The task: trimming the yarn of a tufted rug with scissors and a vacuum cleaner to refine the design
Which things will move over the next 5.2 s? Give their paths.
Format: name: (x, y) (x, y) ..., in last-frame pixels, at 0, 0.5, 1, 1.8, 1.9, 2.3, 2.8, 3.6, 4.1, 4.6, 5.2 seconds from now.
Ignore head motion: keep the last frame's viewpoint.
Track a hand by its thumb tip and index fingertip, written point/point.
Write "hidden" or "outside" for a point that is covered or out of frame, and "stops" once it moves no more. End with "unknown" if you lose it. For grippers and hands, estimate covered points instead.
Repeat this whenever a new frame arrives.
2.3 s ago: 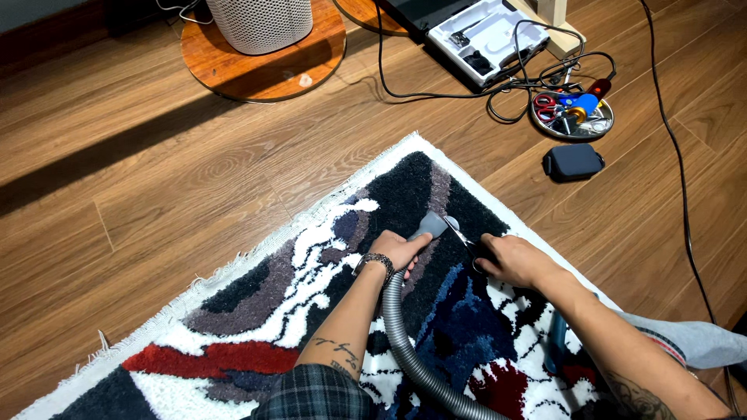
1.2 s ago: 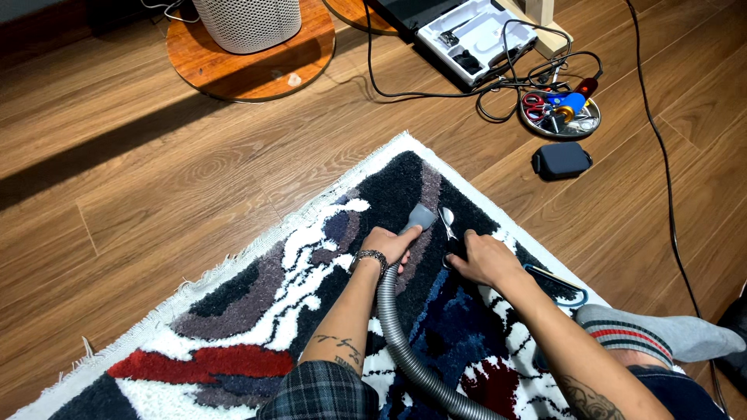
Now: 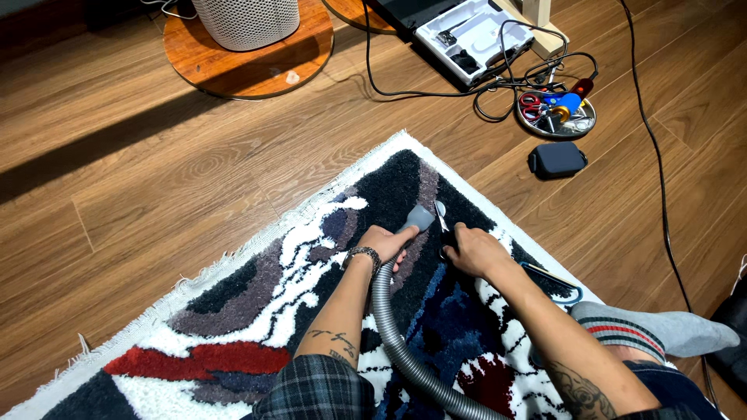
gray ribbed vacuum hose with nozzle: (385, 324) (381, 328) (379, 332) (379, 331) (378, 331) (380, 331) (380, 330) (381, 331) (381, 332) (375, 340) (367, 345)
black-handled duckbill scissors: (445, 228) (446, 237) (439, 234) (434, 226) (432, 230) (430, 226) (429, 225) (430, 226) (431, 229) (431, 229) (428, 236)
left hand: (419, 235)/(406, 257) (417, 238)/(402, 260) (413, 243)/(401, 266) (409, 239)/(399, 265) (409, 240)/(398, 264) (409, 238)/(398, 265) (408, 238)/(398, 264) (409, 237)/(399, 263) (410, 237)/(400, 263) (408, 247)/(397, 272) (402, 252)/(390, 278)
right hand: (448, 249)/(462, 240) (450, 263)/(468, 248) (445, 259)/(462, 245) (443, 249)/(454, 236) (436, 253)/(455, 238) (438, 246)/(447, 236) (434, 250)/(451, 236) (434, 248)/(451, 235) (435, 252)/(452, 238) (433, 250)/(450, 239) (437, 261)/(448, 245)

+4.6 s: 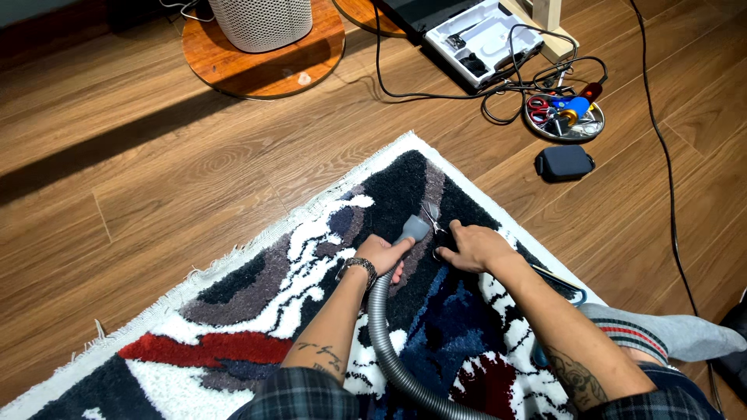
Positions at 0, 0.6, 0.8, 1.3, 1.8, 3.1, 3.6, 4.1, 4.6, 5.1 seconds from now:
gray ribbed vacuum hose with nozzle: (379, 335) (372, 339) (372, 340) (379, 332) (387, 325) (394, 316) (395, 316) (396, 314) stops
black-handled duckbill scissors: (437, 228) (434, 234) (433, 234) (452, 231) (452, 226) (441, 212) (438, 208) (439, 205) stops
left hand: (414, 244)/(403, 269) (408, 249)/(396, 274) (407, 249)/(395, 274) (416, 240)/(402, 264) (422, 232)/(409, 256) (417, 219)/(406, 244) (417, 218)/(406, 244) (417, 217)/(407, 242) stops
right hand: (439, 248)/(456, 238) (443, 259)/(454, 244) (443, 257)/(449, 243) (458, 255)/(473, 240) (462, 246)/(469, 233) (451, 231)/(459, 219) (449, 229)/(456, 216) (446, 228)/(461, 214) (452, 230)/(469, 215) (452, 226)/(464, 213)

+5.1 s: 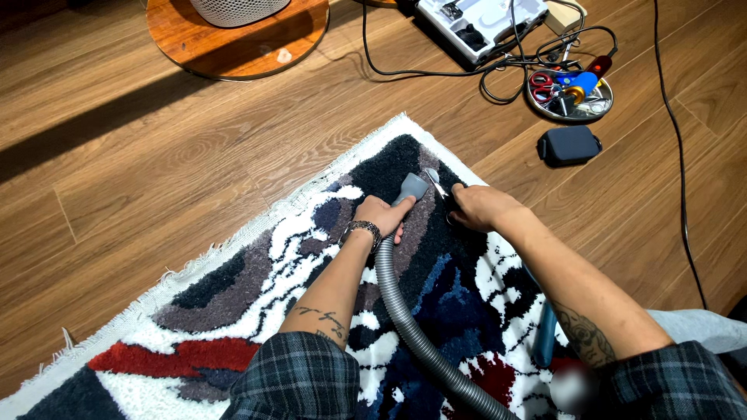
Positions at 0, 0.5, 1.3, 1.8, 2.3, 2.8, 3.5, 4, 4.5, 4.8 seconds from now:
gray ribbed vacuum hose with nozzle: (394, 307) (398, 304) (396, 308) (389, 312) (389, 313) (382, 313) stops
black-handled duckbill scissors: (441, 191) (440, 190) (456, 195) (454, 198) (452, 199) (439, 198) stops
left hand: (417, 204)/(404, 230) (418, 200)/(406, 225) (428, 205)/(411, 231) (426, 210)/(397, 223) (423, 208)/(397, 222) (410, 209)/(386, 225) stops
right hand: (450, 216)/(462, 201) (450, 211)/(459, 195) (468, 216)/(476, 197) (469, 219)/(475, 202) (469, 222)/(475, 203) (451, 217)/(460, 197) (452, 219)/(458, 203) (452, 222)/(458, 204) (450, 218)/(456, 202) (449, 224)/(459, 204)

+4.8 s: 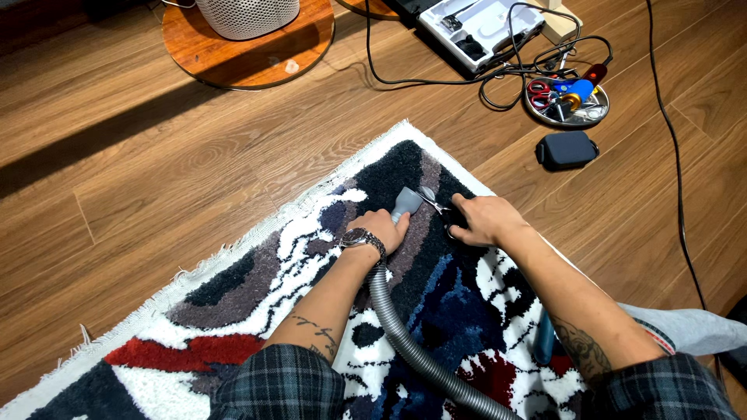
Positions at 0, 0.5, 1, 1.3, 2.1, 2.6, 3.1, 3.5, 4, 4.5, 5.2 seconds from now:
gray ribbed vacuum hose with nozzle: (386, 316) (384, 317) (365, 337) (360, 349) (361, 371) (364, 374) (367, 365) (370, 360) (357, 369) (368, 360) (361, 372)
black-handled duckbill scissors: (440, 208) (442, 211) (446, 219) (441, 228) (434, 233) (392, 237) (394, 233) (384, 222) (399, 229) (368, 229) (379, 236)
left hand: (409, 212)/(385, 231) (410, 214)/(386, 233) (400, 237)/(370, 255) (398, 250)/(368, 267) (346, 251)/(330, 275) (358, 256)/(341, 281) (359, 246)/(343, 270) (356, 242)/(341, 266) (338, 258)/(322, 284) (336, 244)/(325, 271) (330, 262)/(316, 288)
right hand: (452, 228)/(462, 209) (454, 233)/(465, 214) (461, 238)/(465, 221) (455, 250)/(462, 227) (446, 259)/(459, 237) (402, 263)/(414, 238) (404, 259)/(416, 234) (397, 243)/(403, 226) (406, 255)/(421, 230) (382, 250)/(386, 232) (393, 260)/(403, 236)

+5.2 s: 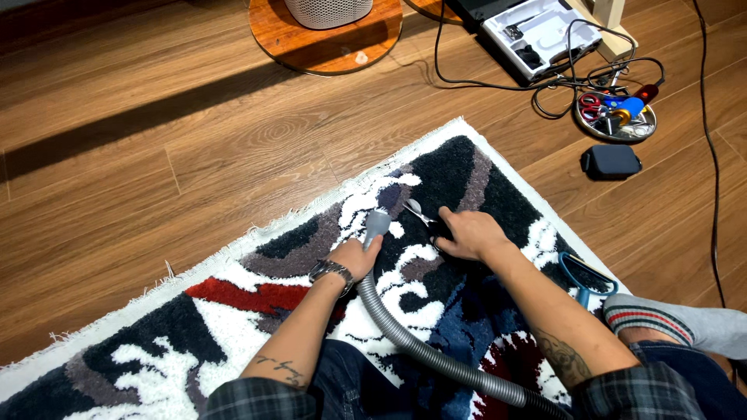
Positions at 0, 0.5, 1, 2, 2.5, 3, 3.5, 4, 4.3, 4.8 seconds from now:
gray ribbed vacuum hose with nozzle: (400, 337) (385, 361) (407, 350) outside (428, 363) (435, 345) (410, 340) (415, 321) (402, 339) (404, 338)
black-handled duckbill scissors: (426, 219) (418, 242) (445, 243) (452, 256) (429, 279) (437, 255) (425, 254) (419, 248) (398, 239) (393, 224)
left hand: (384, 235)/(364, 260) (393, 267)/(366, 282) (376, 244)/(357, 264) (438, 325)/(418, 338) (379, 275)/(363, 289) (406, 252)/(394, 269) (389, 242)/(374, 255) (388, 238)/(376, 253) (369, 243)/(359, 257) (370, 245)/(363, 261)
right hand: (438, 242)/(448, 222) (431, 264)/(437, 239) (458, 266)/(464, 247) (464, 286)/(471, 263) (448, 305)/(452, 281) (448, 282)/(457, 268) (433, 279)/(441, 267) (428, 275)/(437, 263) (413, 260)/(420, 237) (412, 238)/(410, 222)

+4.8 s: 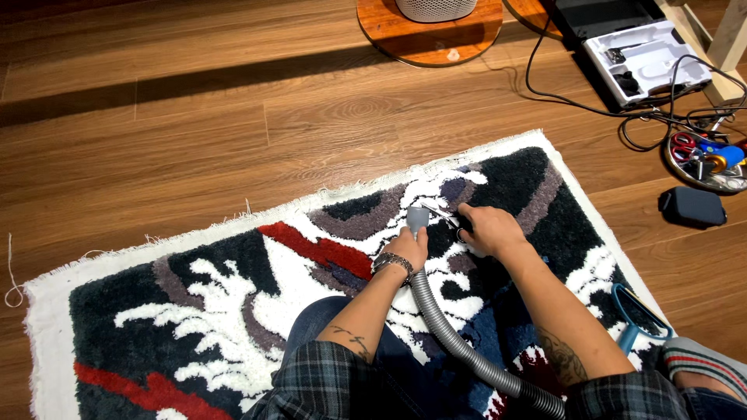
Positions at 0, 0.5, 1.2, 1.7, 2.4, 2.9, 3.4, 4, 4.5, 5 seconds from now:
gray ribbed vacuum hose with nozzle: (437, 322) (437, 323) (448, 322) (442, 325) (417, 319) (415, 316) (410, 319) stops
black-handled duckbill scissors: (448, 216) (449, 218) (411, 235) (408, 233) (361, 235) (352, 235) (356, 232) (363, 227) (344, 228) (369, 230)
left hand: (425, 227)/(412, 243) (424, 227)/(412, 242) (407, 249)/(399, 267) (390, 245)/(388, 267) (369, 258)/(357, 267) (351, 255)/(341, 278) (358, 268)/(349, 276) (355, 258)/(353, 273) (344, 249)/(334, 263) (356, 250)/(346, 262)
right hand: (465, 233)/(466, 218) (462, 235)/(469, 217) (431, 251)/(428, 228) (432, 249)/(428, 229) (380, 246)/(376, 226) (376, 243)/(366, 221) (384, 237)/(373, 220) (384, 241)/(382, 218) (366, 237)/(363, 221) (387, 241)/(384, 223)

